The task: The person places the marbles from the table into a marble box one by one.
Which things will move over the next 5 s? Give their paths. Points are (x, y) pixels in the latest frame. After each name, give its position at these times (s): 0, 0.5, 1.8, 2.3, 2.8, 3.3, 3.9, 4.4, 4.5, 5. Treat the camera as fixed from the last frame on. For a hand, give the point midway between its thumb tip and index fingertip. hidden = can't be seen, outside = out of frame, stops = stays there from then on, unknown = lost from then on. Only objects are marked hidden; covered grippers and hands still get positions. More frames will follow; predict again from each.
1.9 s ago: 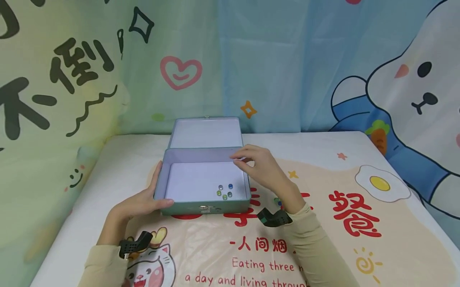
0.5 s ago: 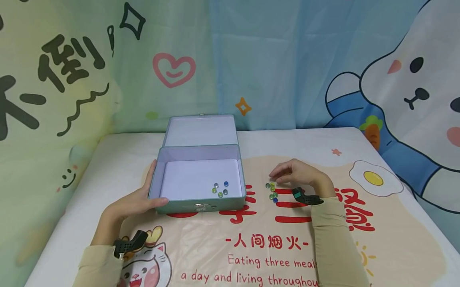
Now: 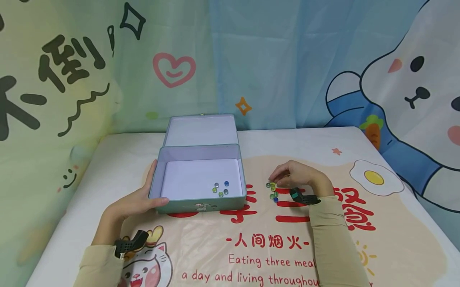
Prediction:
yellow-green glass marble: (273, 185) (273, 184) (267, 179) (263, 175) (259, 170) (255, 166) (246, 161) (230, 166) (229, 168) (221, 174)
right hand: (276, 181) (275, 182) (269, 180) (267, 175) (263, 170) (259, 167) (249, 163) (234, 168) (233, 169) (225, 176)

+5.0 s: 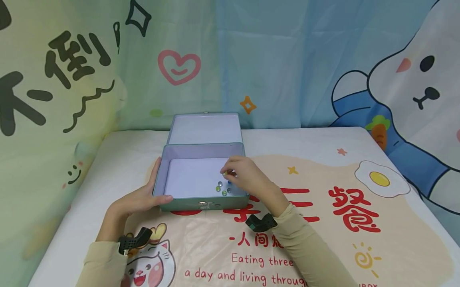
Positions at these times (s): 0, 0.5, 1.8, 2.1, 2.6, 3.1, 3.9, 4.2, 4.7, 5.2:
yellow-green glass marble: (225, 173) (223, 176) hidden hidden hidden hidden (227, 187) stops
right hand: (229, 175) (226, 176) (229, 185) (230, 185) (230, 185) (228, 184) (231, 167) (248, 155) (265, 152) (277, 163)

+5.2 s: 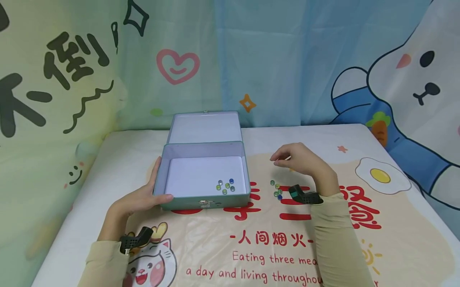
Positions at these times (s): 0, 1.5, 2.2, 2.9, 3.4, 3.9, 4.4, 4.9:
clear greenish glass marble: (272, 183) (271, 182) (269, 182) (267, 180) (263, 179) (261, 175) (258, 163) (250, 157)
right hand: (277, 162) (272, 182) (272, 182) (270, 181) (266, 180) (265, 175) (261, 163) (251, 158)

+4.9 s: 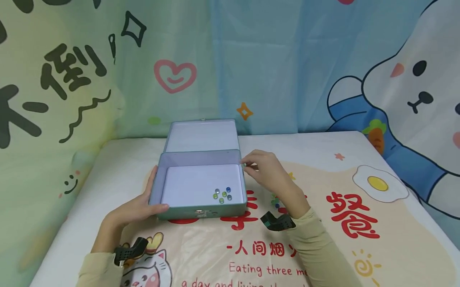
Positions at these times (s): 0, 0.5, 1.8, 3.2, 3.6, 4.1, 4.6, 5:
clear greenish glass marble: (246, 164) (226, 170) (220, 187) hidden (222, 189) stops
right hand: (247, 166) (230, 171) (226, 185) (216, 184) (218, 176) (259, 169) (280, 194) (277, 205)

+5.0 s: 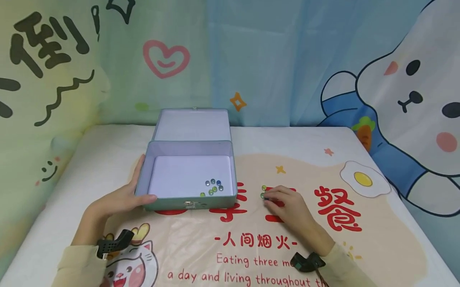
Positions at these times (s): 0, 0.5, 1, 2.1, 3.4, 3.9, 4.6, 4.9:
dark blue glass marble: (266, 199) (266, 199) (266, 198) (266, 198) (265, 191) (258, 172) (236, 137) (231, 135)
right hand: (268, 199) (269, 198) (268, 200) (267, 201) (267, 192) (259, 173) (239, 138) (234, 135)

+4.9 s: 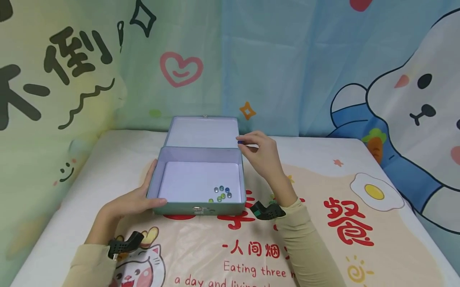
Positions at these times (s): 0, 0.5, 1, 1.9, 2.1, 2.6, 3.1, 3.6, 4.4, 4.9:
dark blue glass marble: (241, 142) (230, 149) (218, 156) (213, 177) (213, 179) (215, 183) stops
right hand: (243, 142) (234, 151) (223, 156) (218, 178) (218, 180) (221, 185) (221, 185) (218, 181) (215, 158) (237, 152)

